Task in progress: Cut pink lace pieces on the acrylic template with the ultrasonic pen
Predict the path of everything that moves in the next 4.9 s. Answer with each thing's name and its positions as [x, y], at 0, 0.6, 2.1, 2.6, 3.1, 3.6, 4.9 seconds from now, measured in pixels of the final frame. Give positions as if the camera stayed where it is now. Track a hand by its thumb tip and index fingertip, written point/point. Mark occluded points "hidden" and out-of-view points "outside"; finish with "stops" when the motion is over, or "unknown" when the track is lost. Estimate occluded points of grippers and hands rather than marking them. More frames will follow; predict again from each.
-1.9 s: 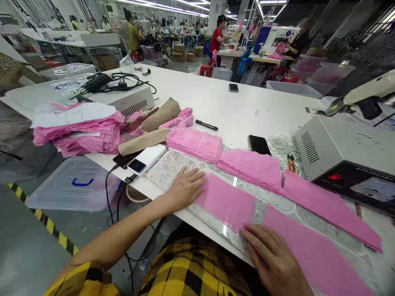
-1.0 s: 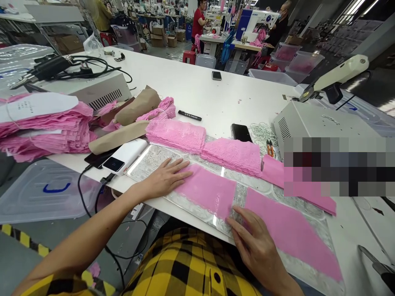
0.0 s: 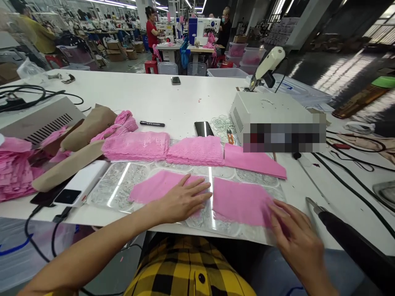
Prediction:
black ultrasonic cutting pen: [361, 249] [361, 249] [361, 249] [361, 249] [394, 271] outside outside
left hand: [203, 208]/[212, 197] [219, 209]/[216, 211] [263, 216]/[271, 206] [263, 213]/[269, 202] unknown
right hand: [272, 215]/[267, 204] [289, 221]/[284, 211] unknown

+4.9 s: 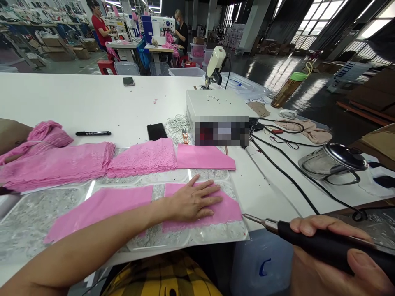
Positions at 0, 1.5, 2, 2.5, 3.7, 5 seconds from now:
black ultrasonic cutting pen: [336, 248] hidden hidden hidden [202, 245] hidden
left hand: [214, 215]/[223, 200] [155, 236]/[171, 227] [156, 237]/[172, 228] [156, 237]/[173, 230] [154, 241]/[172, 230] [136, 239]/[146, 214]

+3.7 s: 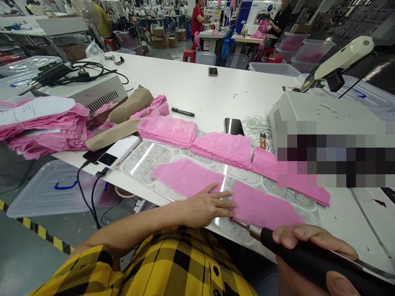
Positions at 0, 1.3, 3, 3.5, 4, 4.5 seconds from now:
black ultrasonic cutting pen: [324, 262] hidden [274, 233] [230, 203] [196, 180] [169, 173]
left hand: [216, 216]/[234, 217] [205, 205]/[213, 191] [208, 204]/[212, 188] [162, 175]/[169, 173] [148, 176]/[163, 175] [148, 176]/[161, 179]

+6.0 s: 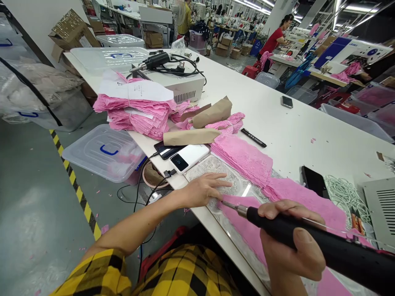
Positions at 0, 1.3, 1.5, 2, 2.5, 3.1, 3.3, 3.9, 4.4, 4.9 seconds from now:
black ultrasonic cutting pen: [312, 238] [383, 251] [380, 248] [384, 250] outside outside outside outside outside outside
left hand: [208, 191]/[221, 202] [221, 198]/[233, 201] [229, 202]/[239, 203] [244, 209]/[248, 211] [242, 207]/[249, 207] [263, 228]/[268, 216] [258, 223]/[261, 211] [255, 221]/[259, 210] [254, 221]/[260, 213] [249, 219]/[257, 214]
right hand: [292, 227]/[290, 214] [347, 223]/[345, 216] [342, 220]/[342, 213] [346, 220]/[343, 212] outside outside outside outside outside outside

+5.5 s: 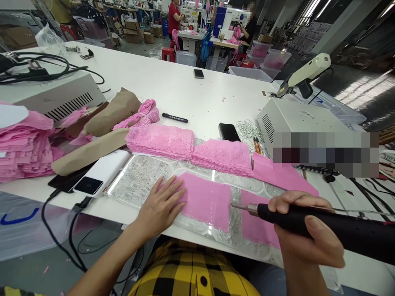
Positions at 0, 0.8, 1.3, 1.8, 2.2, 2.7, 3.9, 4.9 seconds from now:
black ultrasonic cutting pen: [327, 227] [309, 231] [283, 197] [276, 192] [261, 183] [251, 179] [229, 172] [207, 178]
left hand: [181, 201]/[187, 191] [181, 203]/[187, 191] [177, 203]/[182, 191] [177, 204]/[181, 192] [174, 205]/[178, 193] [174, 207]/[176, 194] [160, 213]/[164, 200] [154, 222]/[158, 208]
right hand: [305, 217]/[297, 205] [306, 226]/[294, 212] [262, 188]/[260, 180] [255, 186]/[253, 179] [241, 178]/[241, 170] [231, 174]/[231, 169] [212, 167]/[212, 162] [194, 174]/[194, 170]

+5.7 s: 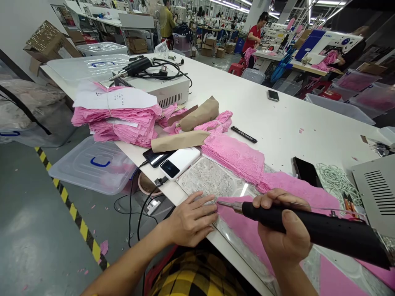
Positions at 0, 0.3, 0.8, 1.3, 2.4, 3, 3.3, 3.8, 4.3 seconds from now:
black ultrasonic cutting pen: [310, 226] [312, 226] outside outside outside outside outside hidden hidden
left hand: [212, 227]/[219, 217] [212, 227]/[220, 217] [223, 227]/[239, 227] outside outside outside outside outside outside
right hand: [283, 210]/[281, 203] [280, 208]/[279, 204] outside outside outside outside outside outside outside

